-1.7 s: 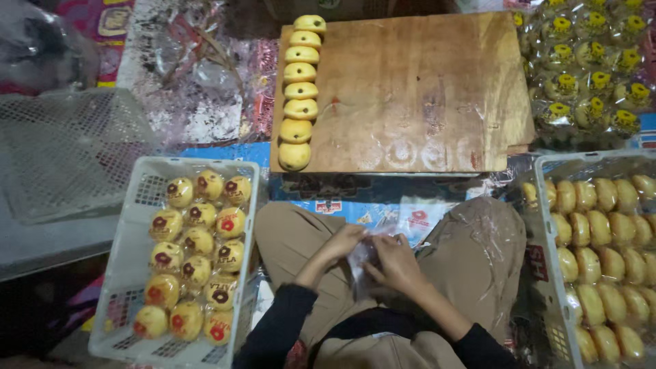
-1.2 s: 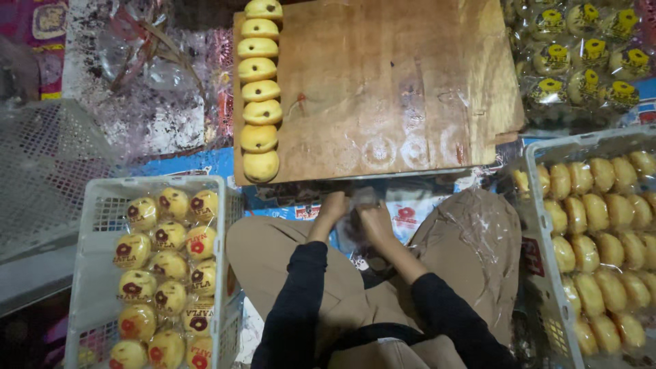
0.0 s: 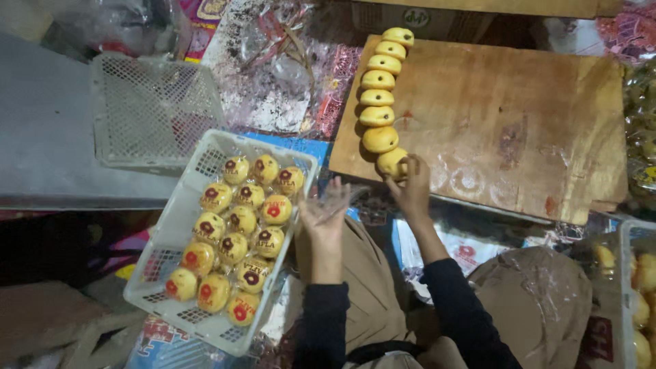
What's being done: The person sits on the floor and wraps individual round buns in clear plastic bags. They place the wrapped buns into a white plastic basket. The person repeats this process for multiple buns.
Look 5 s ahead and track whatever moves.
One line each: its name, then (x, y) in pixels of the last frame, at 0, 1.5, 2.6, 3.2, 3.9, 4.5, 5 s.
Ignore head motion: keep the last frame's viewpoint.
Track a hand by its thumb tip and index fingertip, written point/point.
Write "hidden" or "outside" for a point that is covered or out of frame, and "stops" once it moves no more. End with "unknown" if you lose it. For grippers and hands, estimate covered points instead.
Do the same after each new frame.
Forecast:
round yellow bun: (394, 164) (417, 234) hidden (586, 311) (530, 290) (395, 233) (385, 213)
clear printed plastic bag: (330, 205) (402, 232) hidden (597, 302) (536, 300) (394, 231) (385, 213)
left hand: (298, 193)/(313, 188) (378, 216)/(379, 197) (409, 246)/(425, 238) (481, 286)/(479, 280) (483, 296)/(491, 288) (357, 212)/(358, 212) (374, 208)/(363, 213)
right hand: (387, 177)/(403, 161) (413, 256)/(455, 220) (452, 299)/(440, 266) (577, 327)/(587, 291) (487, 305)/(494, 293) (405, 215)/(406, 223) (428, 227)/(429, 225)

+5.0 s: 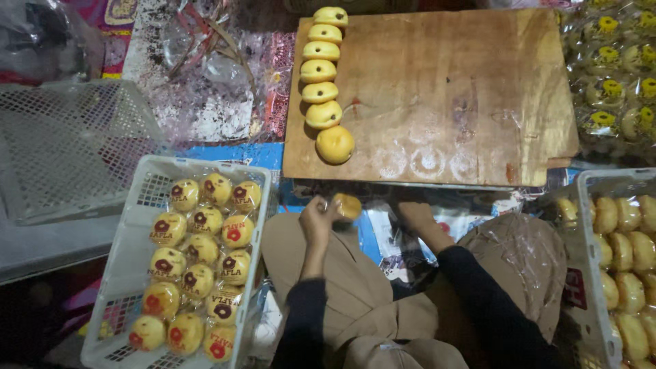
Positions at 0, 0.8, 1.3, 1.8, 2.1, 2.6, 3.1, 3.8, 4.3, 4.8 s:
round yellow bun: (335, 145) (335, 145) (335, 145) (345, 211) (318, 206) (392, 284) (383, 270) (374, 263) (348, 258) (329, 246)
clear printed plastic bag: hidden (408, 244) (294, 208) (322, 200) (320, 218) (394, 294) (386, 285) (377, 274) (348, 256) (329, 248)
left hand: (337, 200)/(327, 208) (410, 218)/(404, 215) (277, 194)/(283, 189) (299, 206)/(310, 191) (304, 212)/(305, 191) (376, 259)/(370, 239) (389, 313)/(389, 299) (382, 305)/(383, 290) (316, 225)/(319, 220) (309, 240)/(304, 247)
right hand: (398, 208)/(399, 205) (421, 235)/(412, 229) (356, 178)/(376, 137) (349, 237)/(378, 184) (348, 235)/(359, 182) (406, 270)/(391, 229) (391, 293)/(391, 288) (399, 296)/(394, 279) (381, 260)/(369, 223) (382, 230)/(387, 237)

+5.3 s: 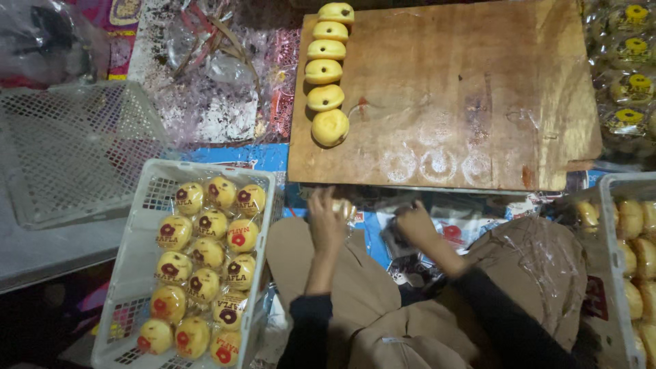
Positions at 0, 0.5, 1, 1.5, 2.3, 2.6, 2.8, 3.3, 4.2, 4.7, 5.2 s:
round yellow bun: (330, 127) (330, 127) (343, 198) (332, 228) (367, 280) (331, 318) (324, 270) (323, 288) (329, 204) (340, 226) (353, 289)
clear printed plastic bag: (400, 230) (323, 219) (292, 204) (327, 230) (369, 293) (331, 323) (324, 270) (323, 291) (329, 206) (341, 231) (353, 287)
left hand: (346, 204)/(331, 188) (310, 204)/(319, 195) (261, 200)/(276, 186) (327, 230)/(310, 206) (371, 311)/(368, 302) (296, 291)/(299, 287) (295, 240)/(294, 240) (302, 286)/(298, 288) (335, 203)/(327, 185) (338, 219)/(331, 205) (324, 256)/(329, 252)
right hand: (401, 233)/(401, 230) (369, 199)/(396, 152) (344, 218)/(385, 158) (357, 241)/(379, 199) (402, 286)/(399, 280) (441, 255)/(439, 220) (348, 250)/(346, 241) (346, 310)/(341, 284) (373, 210)/(379, 201) (366, 271)/(354, 266) (366, 251)/(364, 250)

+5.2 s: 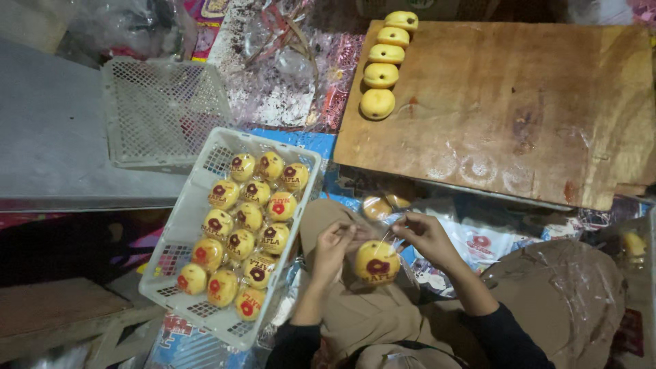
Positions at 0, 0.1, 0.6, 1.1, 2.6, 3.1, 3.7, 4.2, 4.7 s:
round yellow bun: (399, 198) (399, 198) (399, 198) (399, 198) (399, 198) (400, 201) (429, 253) outside outside
round yellow bun: (377, 262) (370, 259) (322, 233) (362, 251) outside outside stops
clear printed plastic bag: (399, 198) (399, 198) (399, 198) (399, 198) (399, 198) (400, 201) (429, 253) outside outside
clear printed plastic bag: (377, 259) (370, 257) (322, 235) (362, 251) outside outside stops
left hand: (354, 228)/(359, 227) (344, 222)/(347, 221) (309, 246)/(306, 253) (340, 258)/(331, 258) (443, 289)/(444, 288) (425, 215)/(406, 190) (433, 260)/(433, 243) (404, 233)/(385, 213) (388, 219)/(373, 201)
right hand: (395, 229)/(392, 229) (388, 219)/(384, 219) (347, 235)/(348, 239) (376, 276)/(358, 266) outside outside (547, 330)/(555, 297) outside outside

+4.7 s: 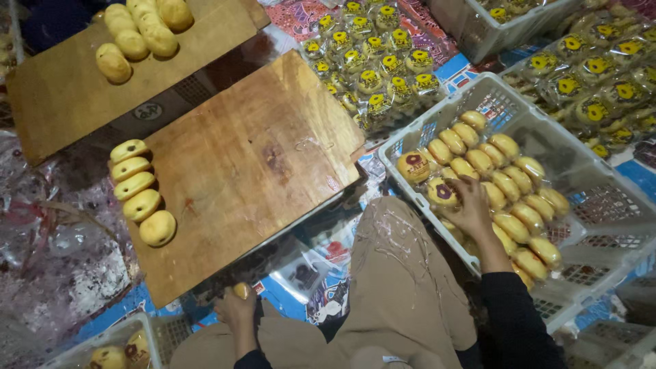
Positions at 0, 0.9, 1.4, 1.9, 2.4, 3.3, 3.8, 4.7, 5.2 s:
round yellow bun: (444, 193) (428, 188) stops
round yellow bun: (241, 292) (304, 287) (412, 247) (459, 207) stops
round yellow bun: (157, 228) (157, 228) (157, 228) (157, 228) (157, 228) (157, 228) (157, 228) (137, 223) (187, 310)
clear printed plastic bag: (444, 193) (428, 188) stops
clear printed plastic bag: (241, 292) (304, 287) (412, 247) (459, 207) stops
clear printed plastic bag: hidden hidden hidden hidden (301, 266) (278, 257) (255, 285) (123, 335) (176, 315)
left hand: (255, 288)/(231, 285) (252, 286)/(315, 259) (367, 319)/(386, 309) (292, 322)/(291, 310) (260, 366)/(260, 351) (283, 274)/(279, 262) (250, 302)/(227, 280) (103, 357)/(109, 339) (174, 326)/(162, 298)
right hand: (438, 207)/(452, 179) (412, 197)/(419, 181) (403, 270)/(416, 221) (389, 221)/(390, 201) (283, 256)/(286, 254) (299, 273)/(293, 270) (293, 273)/(282, 273) (134, 241)/(133, 209) (200, 329)/(175, 288)

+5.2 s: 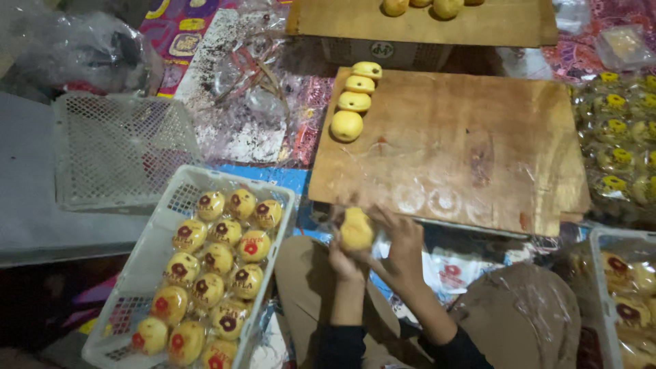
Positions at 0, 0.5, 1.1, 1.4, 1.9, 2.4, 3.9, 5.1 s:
round yellow bun: (356, 230) (386, 296) (388, 288) (363, 297) (326, 271) (349, 232) hidden (372, 249)
round yellow bun: (346, 125) (346, 125) (346, 125) (346, 125) (346, 125) (346, 125) (365, 228) (421, 308)
clear printed plastic bag: (352, 227) (383, 291) (397, 303) (366, 296) (328, 272) (350, 232) hidden (372, 249)
clear printed plastic bag: hidden hidden hidden hidden (405, 262) (393, 261) (349, 217) (432, 319)
left hand: (339, 231)/(338, 204) (368, 255)/(378, 246) (395, 309)/(396, 301) (344, 250)/(345, 245) (307, 274)/(305, 278) (347, 226)/(335, 214) (330, 216)/(334, 197) (398, 316)/(398, 304)
right hand: (365, 252)/(385, 210) (396, 295)/(378, 255) (416, 297)/(415, 289) (433, 284)/(428, 242) (356, 271)/(357, 280) (381, 251)/(376, 248) (371, 252)/(394, 204) (452, 317)/(430, 297)

